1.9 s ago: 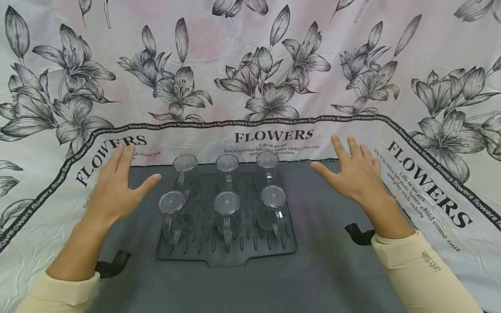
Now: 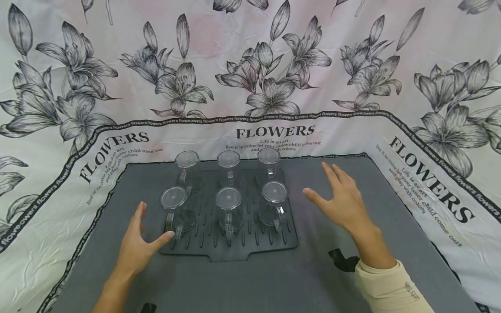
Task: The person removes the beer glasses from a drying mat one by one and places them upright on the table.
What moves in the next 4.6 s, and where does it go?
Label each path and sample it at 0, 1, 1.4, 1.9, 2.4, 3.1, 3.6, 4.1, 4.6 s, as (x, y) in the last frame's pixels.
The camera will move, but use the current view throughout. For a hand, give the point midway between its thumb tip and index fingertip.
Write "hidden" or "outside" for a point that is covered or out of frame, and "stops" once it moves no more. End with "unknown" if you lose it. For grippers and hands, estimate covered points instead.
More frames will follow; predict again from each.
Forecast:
left hand: (162, 215) (170, 232) (175, 236) (177, 238) stops
right hand: (317, 176) (309, 189) (304, 197) (297, 203) (292, 209) (288, 219) (285, 221) stops

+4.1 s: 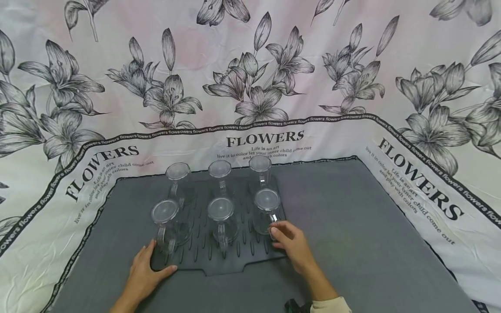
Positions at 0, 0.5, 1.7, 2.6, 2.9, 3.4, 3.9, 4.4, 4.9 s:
clear beer mug with handle: (265, 212) (265, 213) (276, 201) (289, 192) (292, 191) (296, 190) (295, 188) (295, 184) (290, 184)
right hand: (274, 227) (276, 228) (289, 216) (293, 212) (293, 213) (294, 214) (292, 214) (291, 213) (286, 215)

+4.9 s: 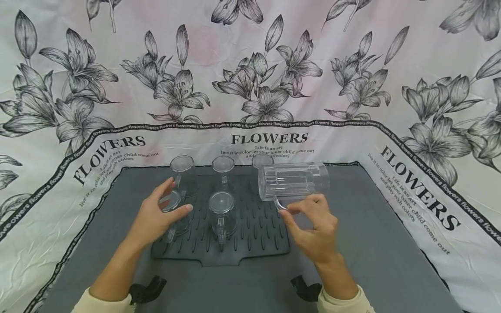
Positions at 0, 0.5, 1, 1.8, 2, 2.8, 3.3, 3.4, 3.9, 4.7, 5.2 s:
clear beer mug with handle: (294, 182) (285, 183) (283, 183) (278, 185) (276, 189) (268, 184) stops
left hand: (186, 190) (230, 181) (251, 172) (254, 180) (254, 182) (245, 178) (248, 180) (249, 181) (250, 187) (250, 194) (248, 192)
right hand: (288, 211) (280, 212) (277, 213) (272, 218) (272, 218) (291, 208) (295, 203) (297, 200) (303, 194) (290, 196) (283, 202)

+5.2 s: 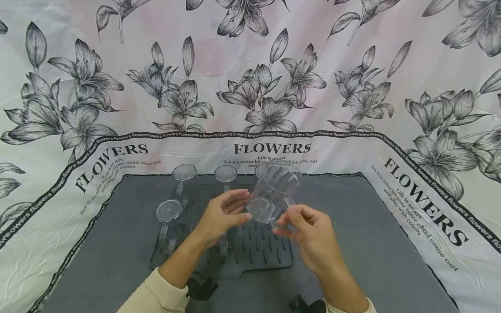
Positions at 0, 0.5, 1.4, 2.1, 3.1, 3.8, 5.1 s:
clear beer mug with handle: (274, 193) (290, 184) (307, 181) (314, 180) (309, 176) (307, 179) (303, 183)
left hand: (252, 203) (233, 191) (164, 191) (148, 212) (161, 235) (168, 245) (170, 250)
right hand: (289, 214) (296, 209) (312, 202) (318, 199) (315, 192) (313, 192) (309, 194)

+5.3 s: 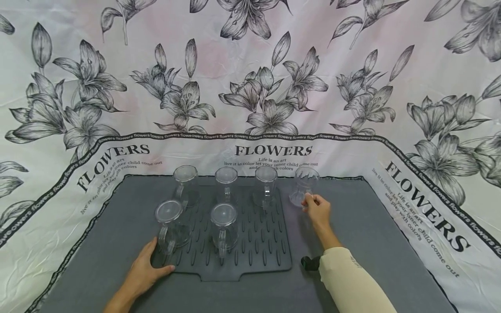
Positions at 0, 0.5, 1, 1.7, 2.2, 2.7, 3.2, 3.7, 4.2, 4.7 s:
right hand: (310, 197) (312, 198) (311, 197) (327, 188) (327, 189) (323, 198) (313, 209) (304, 219) (279, 227) (254, 235)

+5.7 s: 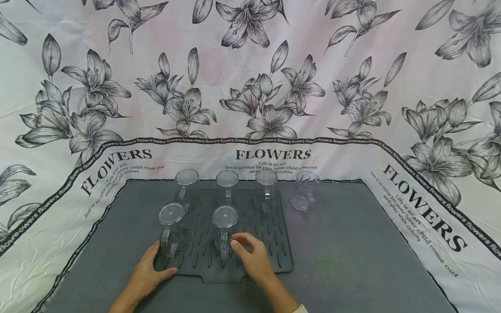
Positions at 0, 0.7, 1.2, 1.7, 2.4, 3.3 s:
clear beer mug with handle: (226, 229) (226, 229) (226, 229) (226, 228) (229, 230) (249, 223)
right hand: (236, 238) (228, 243) (221, 248) (223, 246) (231, 248) (252, 243)

